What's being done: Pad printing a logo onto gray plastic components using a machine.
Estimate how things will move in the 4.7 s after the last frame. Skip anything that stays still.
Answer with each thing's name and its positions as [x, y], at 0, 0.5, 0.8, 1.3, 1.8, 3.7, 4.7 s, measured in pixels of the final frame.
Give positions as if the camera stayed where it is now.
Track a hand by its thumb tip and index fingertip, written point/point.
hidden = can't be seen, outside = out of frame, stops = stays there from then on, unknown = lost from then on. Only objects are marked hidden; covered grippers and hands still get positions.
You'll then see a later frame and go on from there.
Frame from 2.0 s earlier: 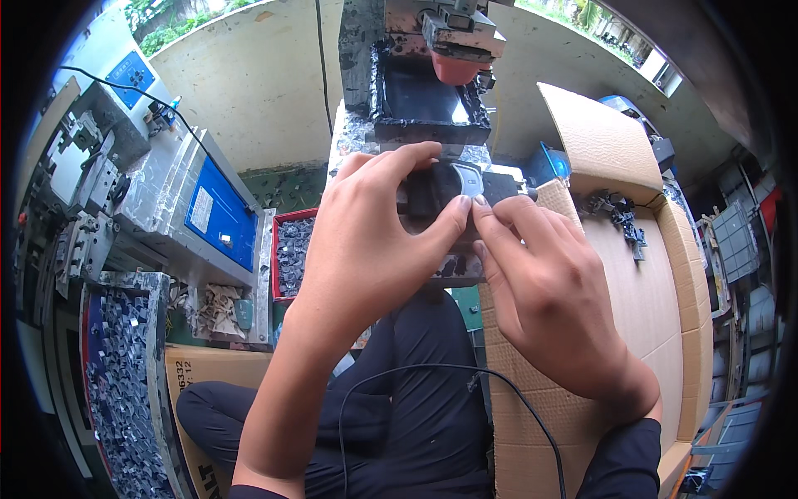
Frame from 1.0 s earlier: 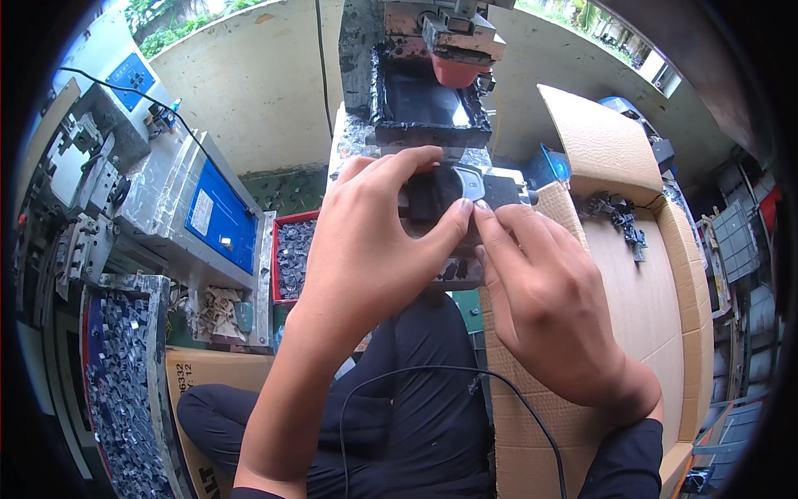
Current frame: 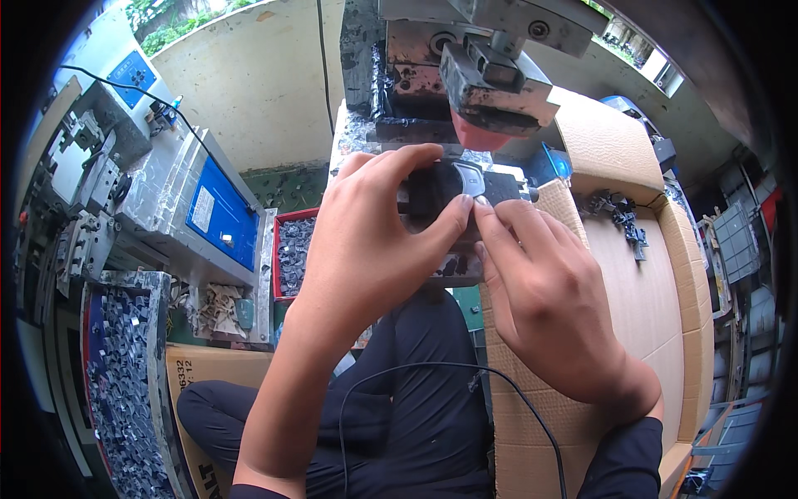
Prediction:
gray curved plastic button: [470, 180] [472, 190] [474, 191] [473, 181] [469, 175] [406, 443] [401, 445]
right hand: [496, 254]/[487, 209] [498, 254]/[489, 209] [498, 255]/[489, 210] [498, 259]/[490, 211] [501, 217]/[496, 196] [396, 461]/[408, 431] [400, 462]/[409, 430]

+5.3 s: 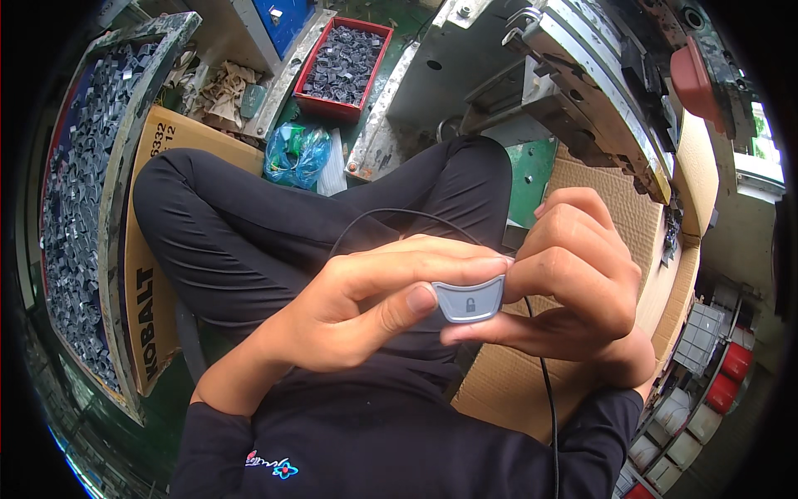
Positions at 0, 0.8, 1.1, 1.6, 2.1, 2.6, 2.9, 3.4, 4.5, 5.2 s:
gray curved plastic button: [470, 302] [471, 306] [468, 292] [163, 187] [72, 282] [95, 290] [96, 285] [86, 290] hidden hidden
gray curved plastic button: hidden hidden hidden hidden hidden hidden hidden hidden [660, 201] [695, 182]
right hand: [452, 332]/[510, 286] [450, 346]/[513, 293] [453, 347]/[506, 289] [472, 275]/[496, 265] [484, 246]/[499, 244] [482, 248]/[497, 249] [485, 247]/[500, 246] [695, 174]/[699, 155] [665, 198]/[669, 193] [688, 195]/[698, 186]

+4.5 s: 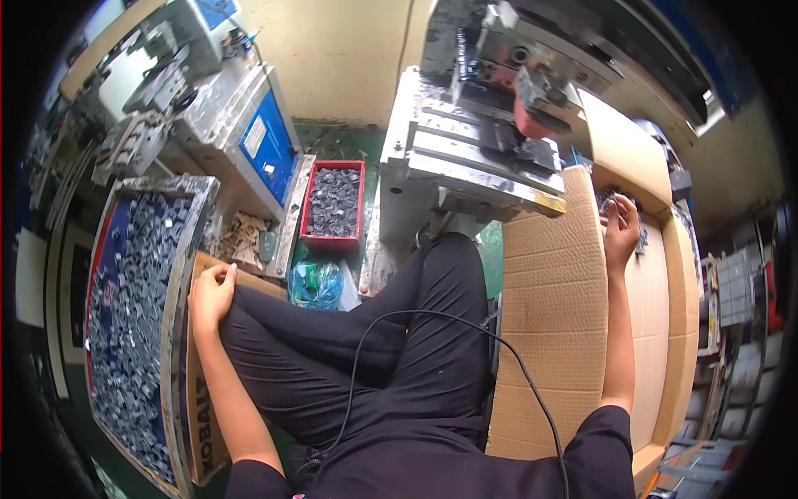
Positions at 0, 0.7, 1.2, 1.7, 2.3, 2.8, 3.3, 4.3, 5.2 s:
gray curved plastic button: [608, 206] [614, 171] [521, 131] [506, 135] [522, 131] [521, 137] [522, 137] [521, 148] [520, 136]
left hand: [233, 266]/[227, 274] [255, 256]/[258, 251] [490, 112]/[502, 102] [492, 127]/[497, 114] [507, 144]/[507, 122] [506, 146]/[505, 122] [507, 150]/[501, 120] [508, 150]/[500, 117] [508, 156]/[505, 121]
right hand: [611, 201]/[613, 193] [613, 187]/[619, 172] [541, 147]/[533, 130] [530, 153]/[525, 135] [528, 182]/[528, 147] [517, 202]/[529, 157] [521, 195]/[527, 156] [523, 191]/[531, 155] [531, 188]/[529, 161]

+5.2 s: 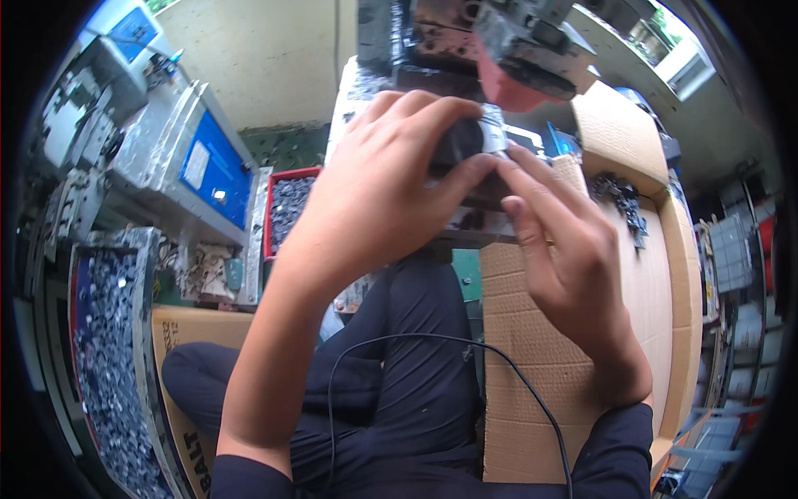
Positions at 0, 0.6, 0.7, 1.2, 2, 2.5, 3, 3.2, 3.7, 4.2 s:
gray curved plastic button: [491, 131] [357, 294] [266, 357] [174, 488] [302, 498] [317, 496] [324, 488] [328, 487] [333, 485] [439, 316]
left hand: [475, 161]/[468, 112] [353, 336]/[350, 250] [267, 389]/[264, 322] outside/[168, 474] outside/[302, 480] outside/[319, 479] outside/[326, 473] [307, 497]/[328, 469] [312, 494]/[331, 471] [430, 376]/[396, 271]
right hand: [512, 208]/[507, 167] [527, 218]/[495, 183] [490, 229]/[454, 193] [481, 223]/[435, 184] [474, 226]/[429, 195] [475, 226]/[430, 197] [474, 225]/[430, 200] [475, 227]/[431, 202] [473, 230]/[429, 203] [445, 341]/[445, 283]

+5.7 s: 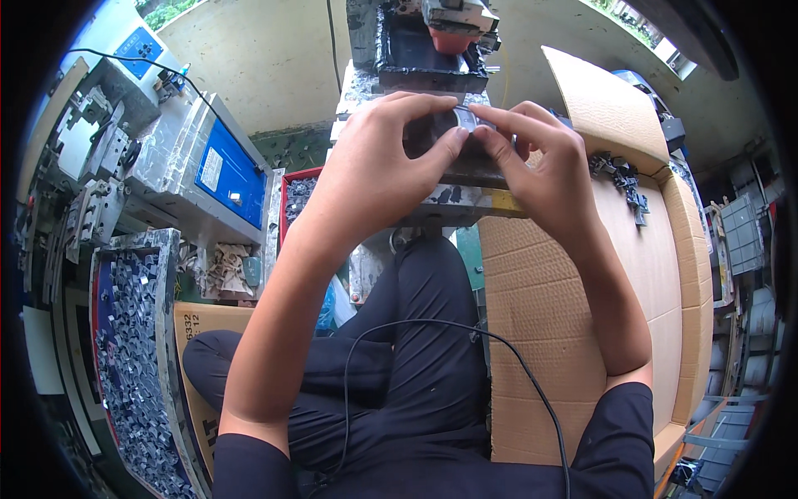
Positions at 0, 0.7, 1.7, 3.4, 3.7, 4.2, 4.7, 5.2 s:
gray curved plastic button: [465, 120] [464, 121] [465, 120] [447, 150] [393, 361] [395, 383] stops
left hand: [459, 138]/[447, 105] [449, 140]/[439, 102] [448, 138]/[438, 103] [440, 191]/[424, 130] [382, 380]/[393, 328] [371, 404]/[399, 356] [368, 405]/[400, 359] [363, 398]/[394, 357]
right hand: [482, 137]/[477, 114] [487, 175]/[474, 140] [489, 173]/[479, 153] [488, 177]/[489, 174] [408, 364]/[429, 343] [407, 399]/[427, 363] [412, 407]/[423, 364] [407, 395]/[427, 367]

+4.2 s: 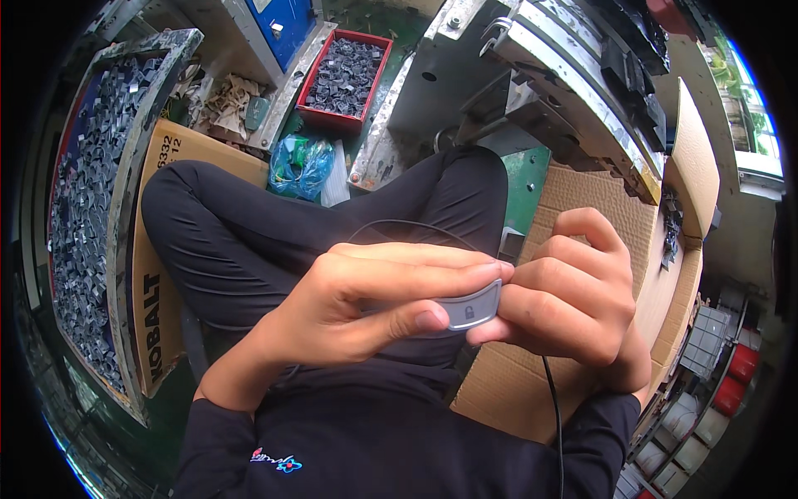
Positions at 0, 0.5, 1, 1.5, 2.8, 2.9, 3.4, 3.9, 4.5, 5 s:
gray curved plastic button: [469, 308] [471, 312] [467, 308] [182, 162] [115, 277] [113, 281] [115, 274] hidden hidden hidden
left hand: [455, 336]/[484, 274] [452, 337]/[484, 277] [443, 322]/[475, 272] [176, 194]/[170, 154] [115, 281]/[115, 283] [113, 283]/[113, 282] [115, 281]/[118, 283] [114, 282]/[118, 283] [114, 282]/[114, 278] [99, 286]/[100, 286]
right hand: [465, 331]/[511, 296] [464, 344]/[504, 295] [465, 327]/[510, 300] [586, 266]/[595, 223] [614, 241]/[612, 204] [614, 241]/[612, 203] [614, 238]/[612, 202] [615, 229]/[611, 198] [629, 221]/[620, 189] [693, 201]/[689, 188]

